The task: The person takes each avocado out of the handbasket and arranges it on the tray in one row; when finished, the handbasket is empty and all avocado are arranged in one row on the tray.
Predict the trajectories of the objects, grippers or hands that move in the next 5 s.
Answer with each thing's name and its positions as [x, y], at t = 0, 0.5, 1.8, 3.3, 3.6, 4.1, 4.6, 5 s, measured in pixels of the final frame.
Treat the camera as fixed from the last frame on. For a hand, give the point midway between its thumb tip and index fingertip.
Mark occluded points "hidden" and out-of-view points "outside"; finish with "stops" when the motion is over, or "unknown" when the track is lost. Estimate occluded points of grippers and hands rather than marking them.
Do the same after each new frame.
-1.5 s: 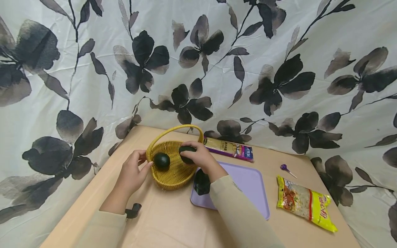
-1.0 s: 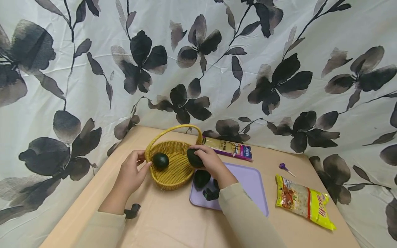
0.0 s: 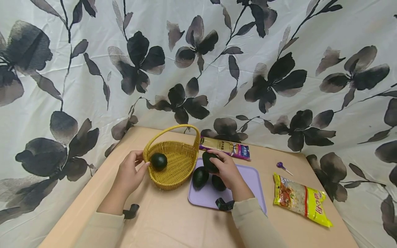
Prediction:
dark green avocado: [211, 162] [220, 164] [236, 171] [231, 181] [232, 181] [240, 181] stops
right hand: [208, 155] [217, 158] [233, 166] [230, 174] [233, 174] [234, 172] [230, 170] [224, 167]

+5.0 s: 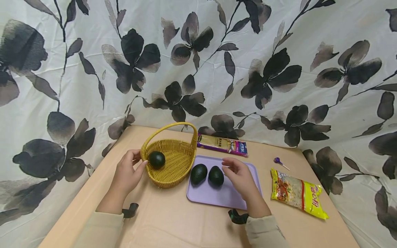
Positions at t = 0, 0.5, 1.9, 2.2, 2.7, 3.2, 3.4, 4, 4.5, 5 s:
right hand: [221, 164] [209, 163] [176, 156] [170, 155] [160, 155] [159, 154] [159, 155] [154, 158] [148, 160] [150, 163]

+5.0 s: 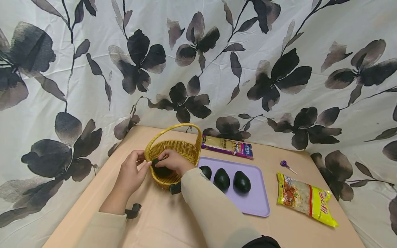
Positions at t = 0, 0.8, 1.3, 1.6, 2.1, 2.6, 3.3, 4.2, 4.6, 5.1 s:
dark green avocado: [162, 167] [164, 164] [167, 159] [169, 157] [177, 157] [184, 159] [196, 165] [226, 169] [243, 172] [258, 177]
right hand: [155, 164] [156, 159] [158, 152] [160, 152] [168, 150] [177, 150] [192, 156] [225, 162] [242, 165] [259, 170]

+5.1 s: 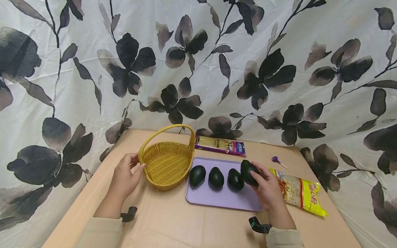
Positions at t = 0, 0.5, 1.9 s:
dark green avocado: [250, 173] [251, 175] [242, 182]
right hand: [251, 166] [251, 169] [242, 176]

